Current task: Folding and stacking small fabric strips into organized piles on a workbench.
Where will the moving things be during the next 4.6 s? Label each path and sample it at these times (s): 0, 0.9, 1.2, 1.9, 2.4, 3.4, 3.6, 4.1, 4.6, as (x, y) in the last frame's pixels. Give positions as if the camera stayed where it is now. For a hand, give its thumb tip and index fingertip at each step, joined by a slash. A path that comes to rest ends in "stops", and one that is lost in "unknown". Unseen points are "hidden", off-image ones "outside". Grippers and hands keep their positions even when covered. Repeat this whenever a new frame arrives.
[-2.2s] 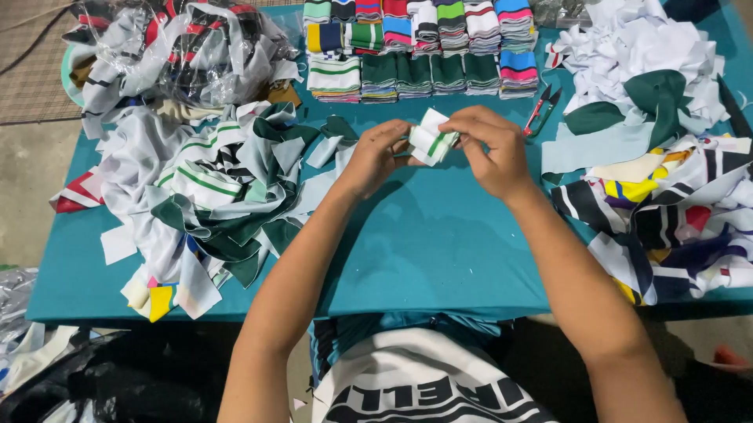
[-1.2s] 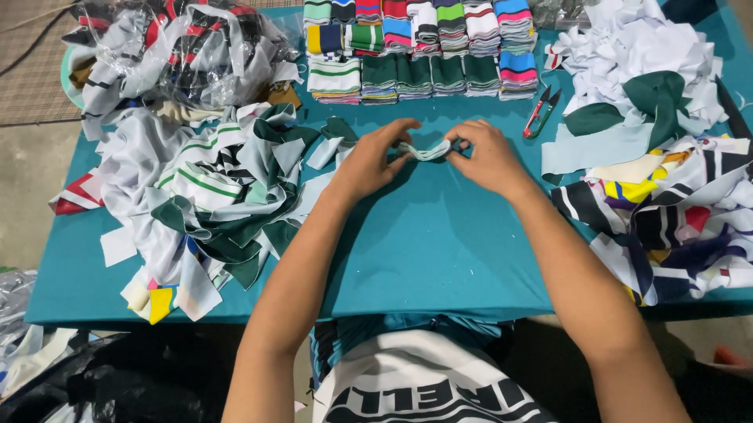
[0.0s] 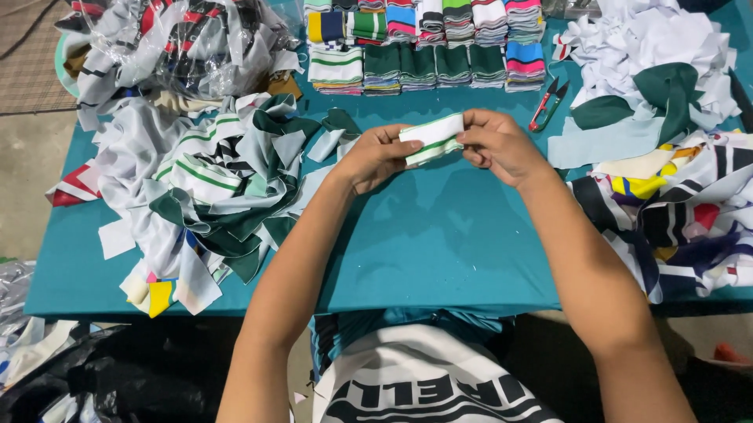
folded white fabric strip with green stripes: (432, 140) (352, 60) (342, 60) (334, 65) (335, 56) (332, 64) stops
left hand: (424, 145)/(428, 131) (356, 57)/(355, 60) (342, 51)/(339, 54) (304, 50)/(293, 39) (360, 89)/(350, 58) (422, 128)/(414, 110) (405, 134)/(398, 130) (334, 143)/(320, 126) (302, 140)/(289, 108)
right hand: (456, 135)/(454, 130) (444, 140)/(438, 139) (448, 142)/(442, 141) (445, 141)/(440, 141) (446, 143)/(439, 143) (442, 143)/(436, 141) (442, 146)/(436, 144) stops

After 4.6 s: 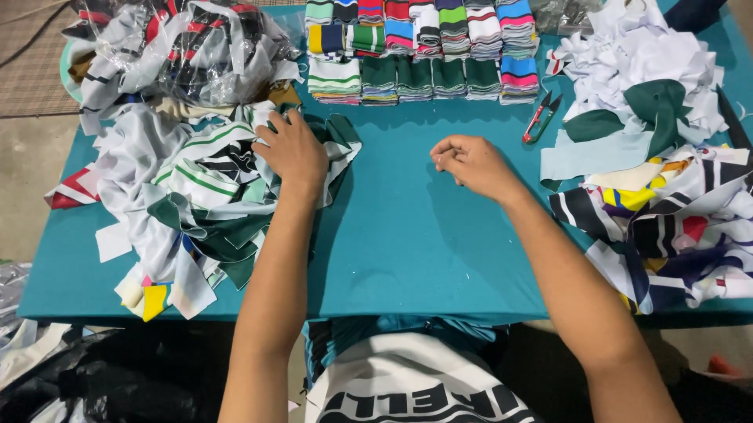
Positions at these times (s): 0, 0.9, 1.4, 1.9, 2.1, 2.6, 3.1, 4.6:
long white fabric strip with green stripes: (209, 140) (231, 135) (299, 139) (309, 135) (362, 133) (418, 147) (404, 150) (420, 149)
black fabric strip with white stripes: hidden hidden (355, 122) (393, 143) (354, 126) hidden hidden (260, 169)
left hand: (302, 148)/(291, 116) (313, 145)/(306, 110) (430, 175)/(455, 154) (377, 145)/(382, 138) (349, 140)/(362, 131) (286, 138)/(293, 121) (336, 140)/(352, 106) (405, 153)/(397, 123)
right hand: (438, 159)/(433, 156) (436, 160)/(431, 157) (435, 164)/(427, 138) (454, 132)/(451, 135) (471, 117)/(469, 124) (547, 104)/(552, 110) (471, 123)/(482, 116) (464, 119)/(459, 118)

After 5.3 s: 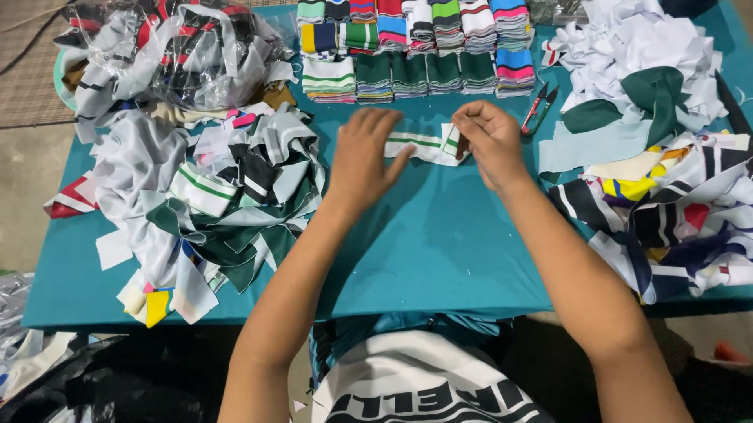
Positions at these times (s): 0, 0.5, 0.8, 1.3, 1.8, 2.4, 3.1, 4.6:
long white fabric strip with green stripes: (418, 146) (408, 147) (414, 152) (417, 161) (420, 161) (419, 160) (432, 174) (413, 173)
left hand: (412, 150)/(403, 116) (441, 186)/(439, 148) (435, 161)/(431, 156) (413, 146)/(414, 151) (413, 140)/(425, 150) (420, 141)/(427, 140) (429, 188)/(445, 163) (422, 149)/(421, 142)
right hand: (456, 116)/(456, 117) (433, 147)/(435, 145) (426, 162)/(425, 152) (430, 146)/(428, 144) (434, 145)/(434, 141) (432, 142)/(431, 139) (451, 120)/(449, 122) (427, 147)/(425, 145)

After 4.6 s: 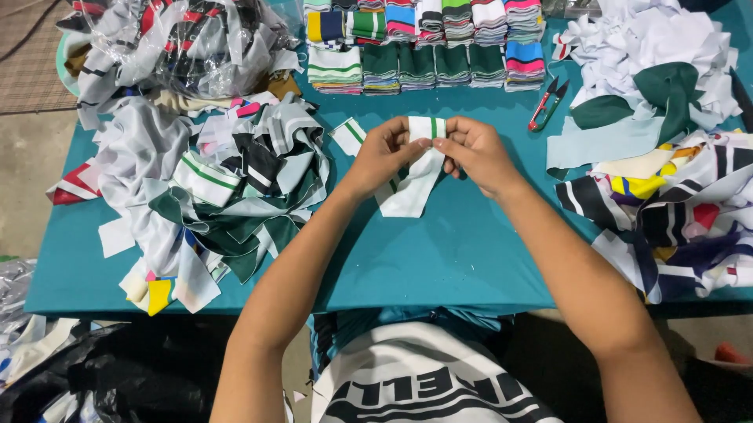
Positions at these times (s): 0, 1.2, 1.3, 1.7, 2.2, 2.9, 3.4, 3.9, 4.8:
long white fabric strip with green stripes: (420, 167) (415, 158) (416, 156) (420, 156) (421, 158) (428, 151) (423, 149) (426, 147) (427, 138)
left hand: (430, 142)/(429, 135) (404, 132)/(426, 144) (412, 130)/(415, 120) (423, 131)/(428, 135) (423, 129)/(425, 132) (428, 136)/(428, 132) (423, 129)/(421, 127) (426, 133)/(428, 128) (411, 132)/(427, 130)
right hand: (434, 140)/(432, 138) (461, 125)/(440, 120) (460, 128)/(441, 124) (444, 138)/(435, 120) (432, 141)/(430, 135) (429, 136)/(425, 139) (420, 152)/(419, 145) (427, 144)/(426, 143) (449, 130)/(435, 132)

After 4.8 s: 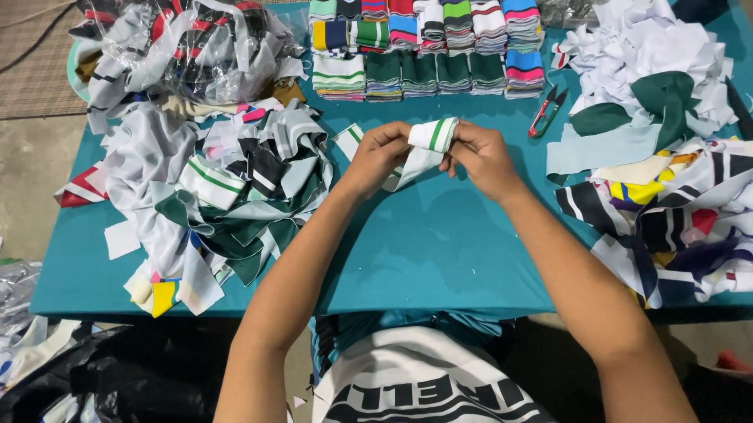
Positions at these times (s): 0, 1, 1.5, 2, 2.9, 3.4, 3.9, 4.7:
left hand: (412, 138)/(427, 137) (430, 139)/(433, 139) (428, 152)/(429, 146) (432, 152)/(428, 138) (407, 135)/(420, 122) (428, 125)/(429, 120) (410, 132)/(415, 133) (430, 139)/(426, 141)
right hand: (449, 137)/(435, 139) (456, 128)/(447, 108) (443, 136)/(440, 136) (434, 148)/(428, 140) (450, 144)/(438, 144) (448, 120)/(447, 96) (423, 141)/(419, 144) (438, 131)/(430, 127)

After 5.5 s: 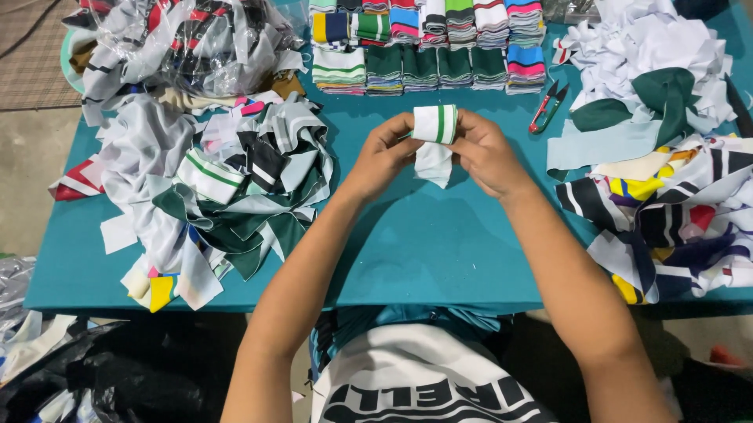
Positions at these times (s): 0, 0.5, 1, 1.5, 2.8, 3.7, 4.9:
long white fabric strip with green stripes: (434, 133) (439, 150) (435, 156) (443, 150) (439, 142) (430, 144) (428, 135)
left hand: (425, 135)/(433, 133) (416, 145)/(433, 143) (434, 146)/(437, 129) (443, 148)/(441, 142) (421, 137)/(424, 118) (410, 147)/(420, 120) (402, 131)/(408, 117)
right hand: (439, 137)/(432, 124) (460, 135)/(441, 130) (446, 132)/(439, 115) (450, 129)/(452, 125) (453, 148)/(456, 135) (452, 153)/(456, 145) (453, 139)/(456, 132)

